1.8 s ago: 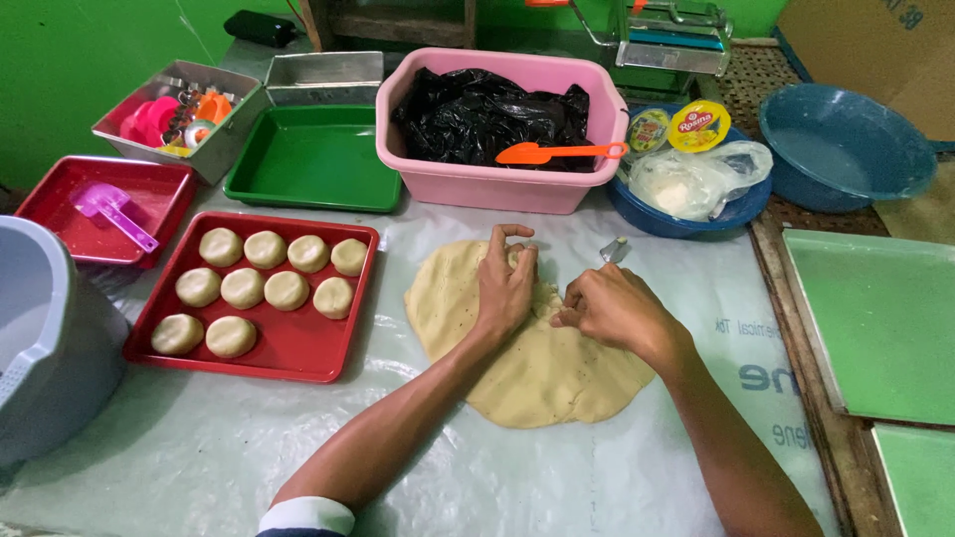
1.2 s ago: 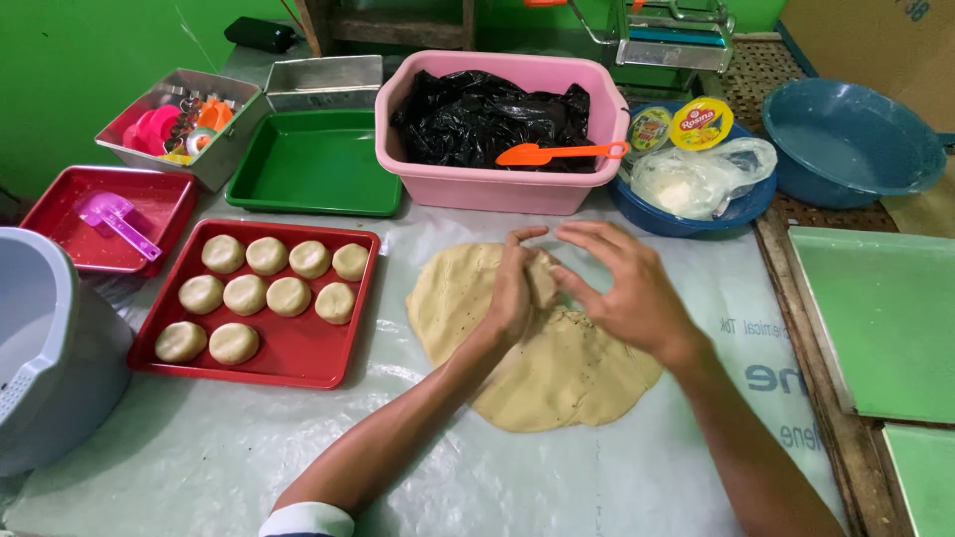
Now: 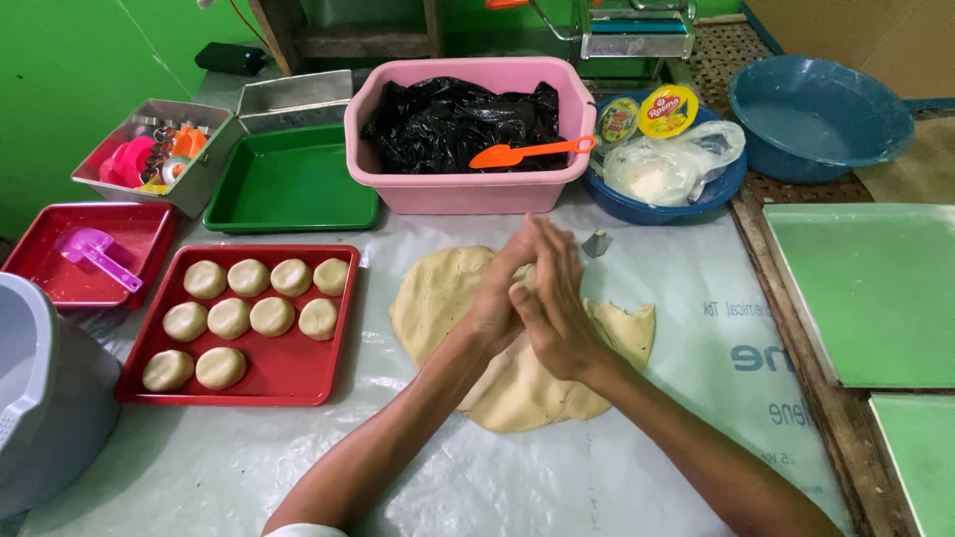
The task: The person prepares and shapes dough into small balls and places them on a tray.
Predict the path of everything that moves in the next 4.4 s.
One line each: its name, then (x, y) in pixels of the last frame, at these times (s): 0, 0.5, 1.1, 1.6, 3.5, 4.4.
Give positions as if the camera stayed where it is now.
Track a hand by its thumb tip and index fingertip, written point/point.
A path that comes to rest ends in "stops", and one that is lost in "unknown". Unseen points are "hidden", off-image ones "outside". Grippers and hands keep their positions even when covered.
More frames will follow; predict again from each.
small round piece of dough: (527, 277) (499, 261) (501, 266) (508, 268) (519, 281) (544, 266)
left hand: (510, 232)/(544, 216) (526, 242)/(523, 215) (528, 252)/(527, 230) (536, 257)/(536, 237) (541, 261)/(534, 241) (472, 226)/(542, 229)
right hand: (514, 289)/(528, 224) (570, 238)/(573, 219) (563, 313)/(561, 308) (585, 292)/(563, 281) outside/(536, 512) (539, 229)/(530, 250)

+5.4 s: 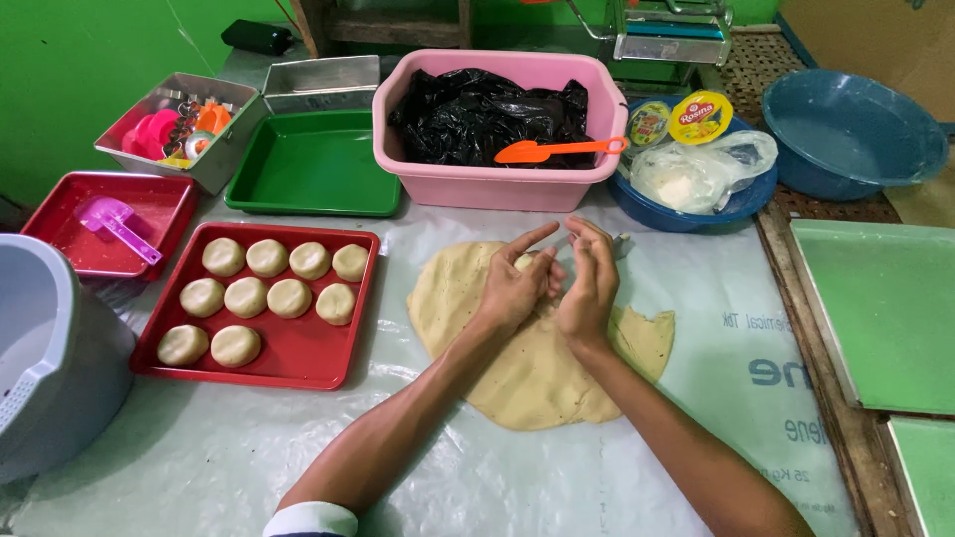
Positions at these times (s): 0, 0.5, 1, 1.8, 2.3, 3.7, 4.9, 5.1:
small round piece of dough: (527, 264) (524, 272) (523, 269) (520, 265) (518, 264) (524, 272) (597, 265) (525, 299)
left hand: (556, 251)/(560, 224) (532, 234)/(561, 246) (529, 231)/(542, 221) (532, 232)/(545, 224) (540, 240)/(551, 227) (541, 245)/(553, 273) (522, 225)/(578, 230) (477, 213)/(540, 196)
right hand: (585, 242)/(570, 222) (576, 246)/(567, 236) (534, 262)/(530, 250) (543, 254)/(538, 243) (570, 255)/(559, 245) (549, 321)/(571, 306) (567, 240)/(573, 259) (493, 309)/(505, 276)

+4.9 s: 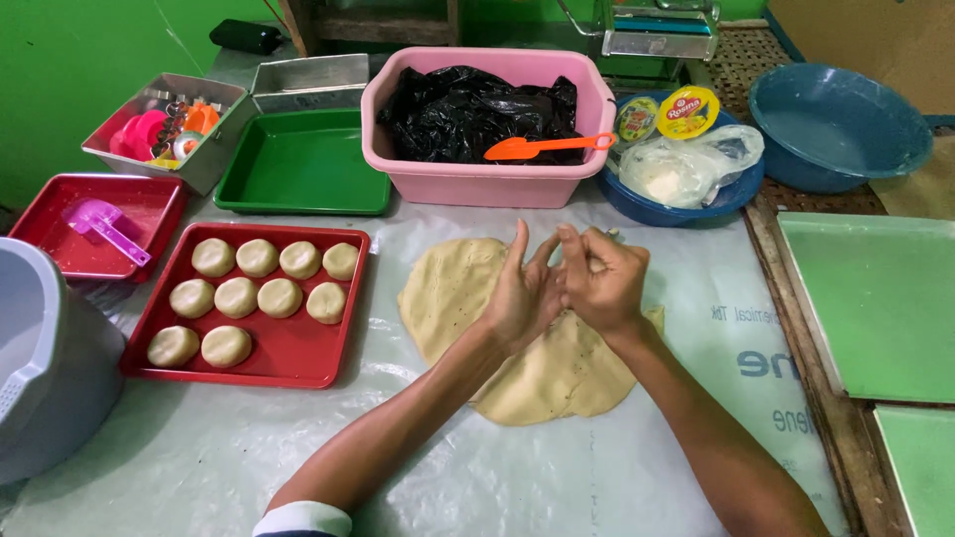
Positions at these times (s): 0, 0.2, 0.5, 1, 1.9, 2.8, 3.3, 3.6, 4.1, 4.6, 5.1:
small round piece of dough: (594, 264) (521, 298) (575, 296) (586, 297) (529, 300) (596, 290) (561, 235) (562, 253) (558, 251) (563, 263) (563, 265)
left hand: (519, 224)/(575, 229) (474, 212)/(537, 196) (529, 242)/(570, 218) (585, 299)/(554, 221) (545, 276)/(496, 164) (586, 277)/(575, 248) (568, 232)/(583, 231) (577, 241)/(590, 245) (583, 260)/(537, 198) (585, 266)/(550, 208) (586, 260)/(549, 214)
right hand: (564, 239)/(570, 259) (490, 308)/(502, 274) (599, 245)/(594, 182) (614, 257)/(606, 167) (550, 280)/(516, 245) (666, 232)/(636, 145) (574, 267)/(548, 197) (555, 291)/(549, 199) (561, 280)/(554, 220) (553, 305)/(533, 226) (550, 301)/(540, 236)

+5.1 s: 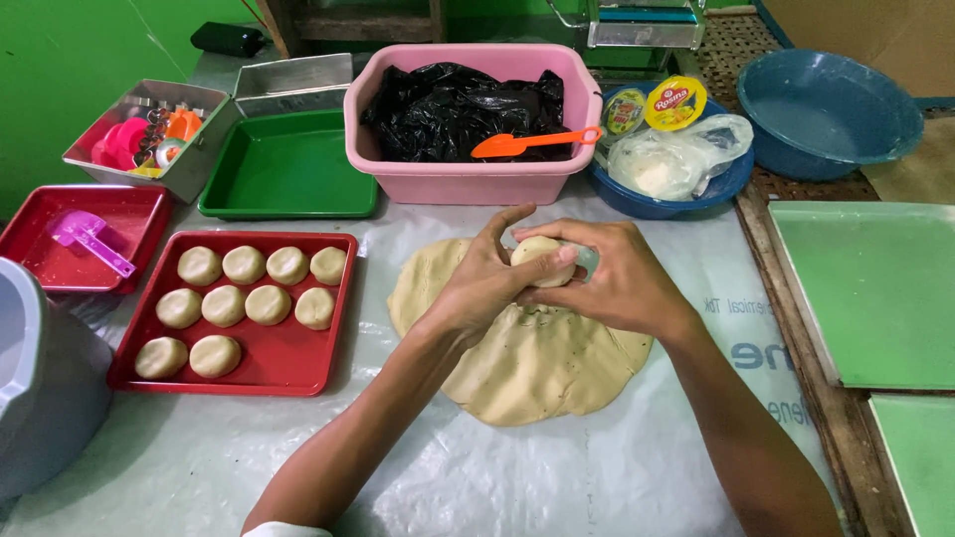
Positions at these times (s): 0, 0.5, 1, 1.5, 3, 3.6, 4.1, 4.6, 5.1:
small round piece of dough: (543, 261) (550, 263) (547, 261) (549, 259) (555, 242) (542, 247) (548, 252) (550, 257) (538, 262)
left hand: (566, 256)/(529, 209) (575, 281)/(529, 211) (561, 254)/(523, 204) (577, 272)/(529, 214) (549, 236)/(574, 232) (554, 236)/(524, 193) (559, 254)/(523, 195) (578, 278)/(535, 203) (555, 241)/(526, 202)
right hand: (531, 299)/(518, 233) (528, 295)/(526, 257) (518, 291)/(516, 241) (525, 284)/(531, 251) (577, 202)/(566, 254) (532, 282)/(540, 216) (533, 289)/(532, 225) (533, 290)/(537, 233) (520, 295)/(525, 235)

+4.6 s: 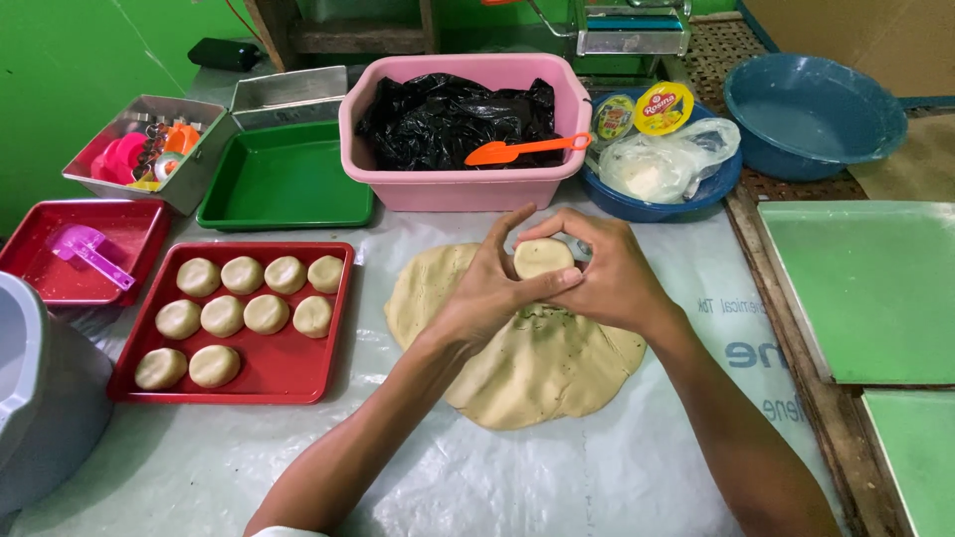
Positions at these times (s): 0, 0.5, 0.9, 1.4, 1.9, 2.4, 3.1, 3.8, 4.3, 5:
left hand: (570, 280)/(528, 209) (548, 245)/(519, 207) (562, 267)/(517, 214) (554, 254)/(514, 217) (566, 273)/(527, 213) (540, 239)/(519, 211) (557, 262)/(525, 210) (560, 279)/(520, 214) (551, 257)/(515, 219) (561, 264)/(519, 218)
right hand: (527, 294)/(529, 237) (514, 298)/(518, 239) (521, 289)/(521, 246) (514, 299)/(528, 250) (520, 300)/(531, 241) (510, 306)/(499, 225) (513, 300)/(510, 252) (514, 293)/(526, 254) (506, 297)/(516, 255) (514, 298)/(508, 250)

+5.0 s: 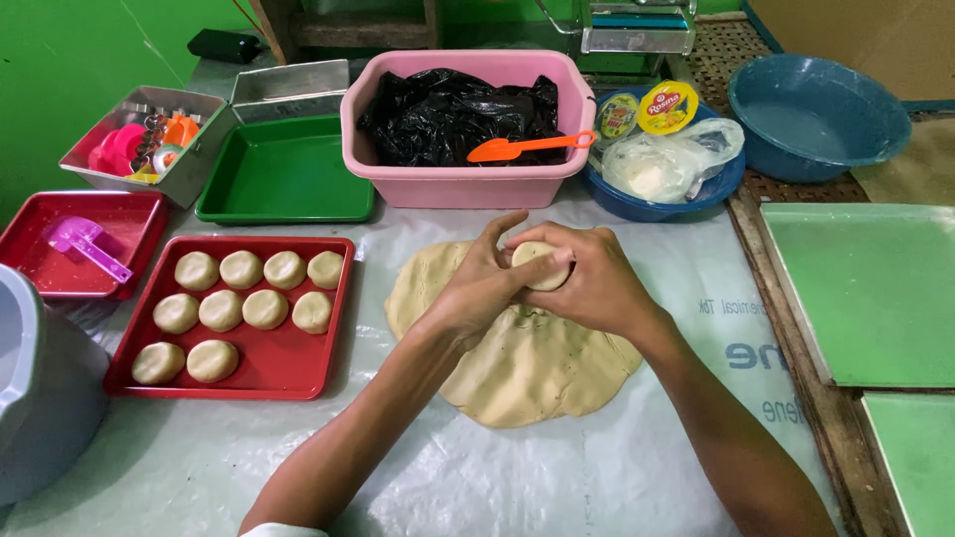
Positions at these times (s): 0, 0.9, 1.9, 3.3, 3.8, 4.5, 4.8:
small round piece of dough: (540, 265) (537, 267) (422, 288) (189, 370) stops
left hand: (564, 261)/(522, 215) (559, 262)/(521, 211) (783, 335)/(771, 268) (487, 207)/(484, 191) (452, 213)/(451, 214) stops
right hand: (517, 295)/(510, 247) (520, 297)/(513, 247) (468, 310)/(450, 246) (518, 230)/(527, 214) (464, 269)/(471, 243) (472, 250)/(473, 240) (473, 231)/(485, 245)

